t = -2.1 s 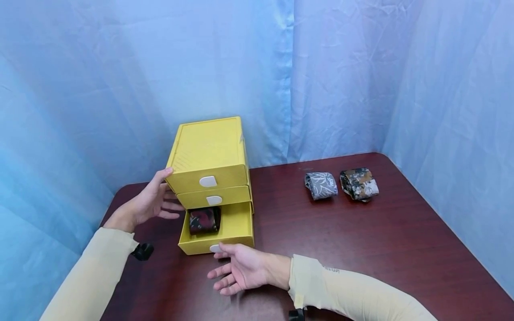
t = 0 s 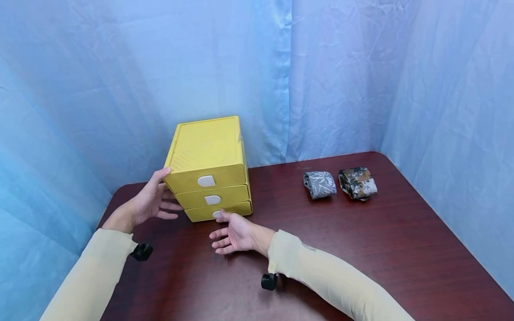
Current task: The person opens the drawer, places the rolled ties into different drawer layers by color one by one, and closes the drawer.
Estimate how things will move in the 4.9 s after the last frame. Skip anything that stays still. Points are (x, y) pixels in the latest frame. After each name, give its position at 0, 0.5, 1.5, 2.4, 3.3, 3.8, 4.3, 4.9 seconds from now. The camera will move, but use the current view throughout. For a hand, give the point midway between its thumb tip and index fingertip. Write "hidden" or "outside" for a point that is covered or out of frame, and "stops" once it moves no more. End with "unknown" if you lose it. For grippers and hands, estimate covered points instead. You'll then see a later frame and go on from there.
yellow plastic drawer with white handle: (218, 212) (218, 212) (197, 217) stops
right hand: (223, 215) (223, 215) (223, 214) (212, 205) stops

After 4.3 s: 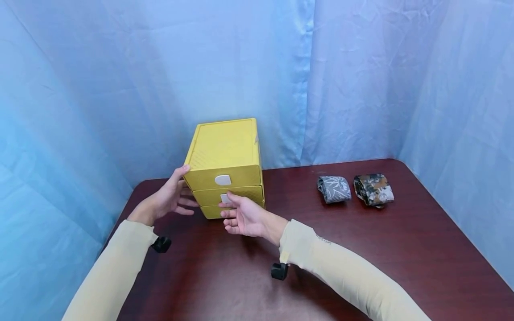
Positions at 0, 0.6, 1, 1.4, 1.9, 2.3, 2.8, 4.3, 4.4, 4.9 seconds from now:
yellow plastic drawer with white handle: (228, 195) (227, 199) (227, 202) (227, 205) (226, 211) (225, 216) (224, 221) stops
right hand: (227, 199) (227, 202) (226, 208) (226, 214) (226, 227) (224, 239) (223, 248) (224, 253) stops

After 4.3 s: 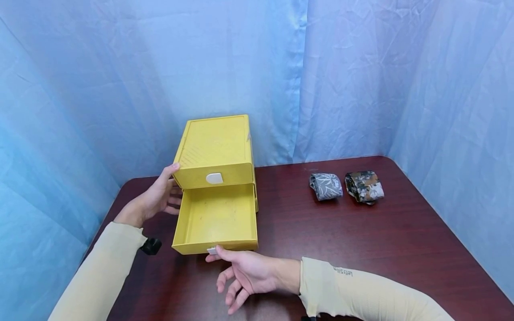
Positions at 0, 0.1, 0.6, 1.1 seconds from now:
right hand: (216, 252) (216, 252) (215, 252) (217, 273)

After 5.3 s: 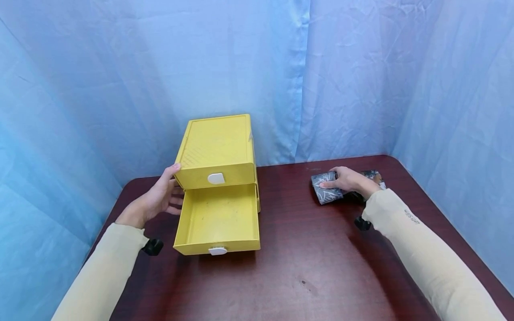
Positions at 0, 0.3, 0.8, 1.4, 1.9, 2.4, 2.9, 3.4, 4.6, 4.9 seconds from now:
rolled gray leaf-patterned tie: (326, 187) (327, 188) (327, 188) (325, 190) (323, 194) (319, 193) (309, 199) (298, 205) (289, 209) (287, 205)
right hand: (328, 178) (327, 178) (327, 178) (325, 180) (325, 183) (322, 184) (311, 187) (301, 196) (291, 197) (288, 193)

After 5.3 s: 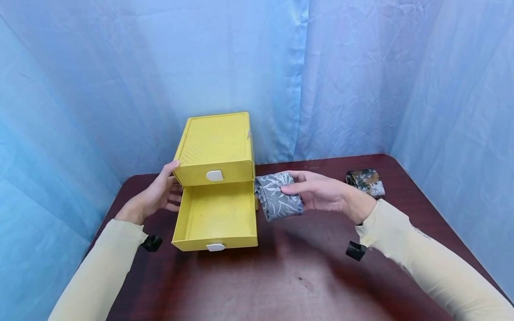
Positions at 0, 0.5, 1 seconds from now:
rolled gray leaf-patterned tie: (278, 196) (269, 195) (248, 193)
right hand: (281, 184) (270, 183) (251, 181)

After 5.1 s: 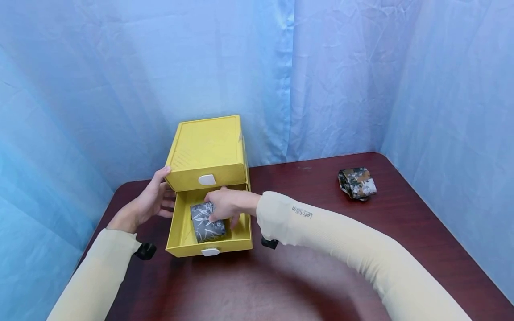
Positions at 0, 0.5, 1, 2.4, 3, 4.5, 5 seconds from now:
right hand: (212, 210) (215, 215) (197, 214) (207, 224) (216, 262) (206, 254) (204, 252)

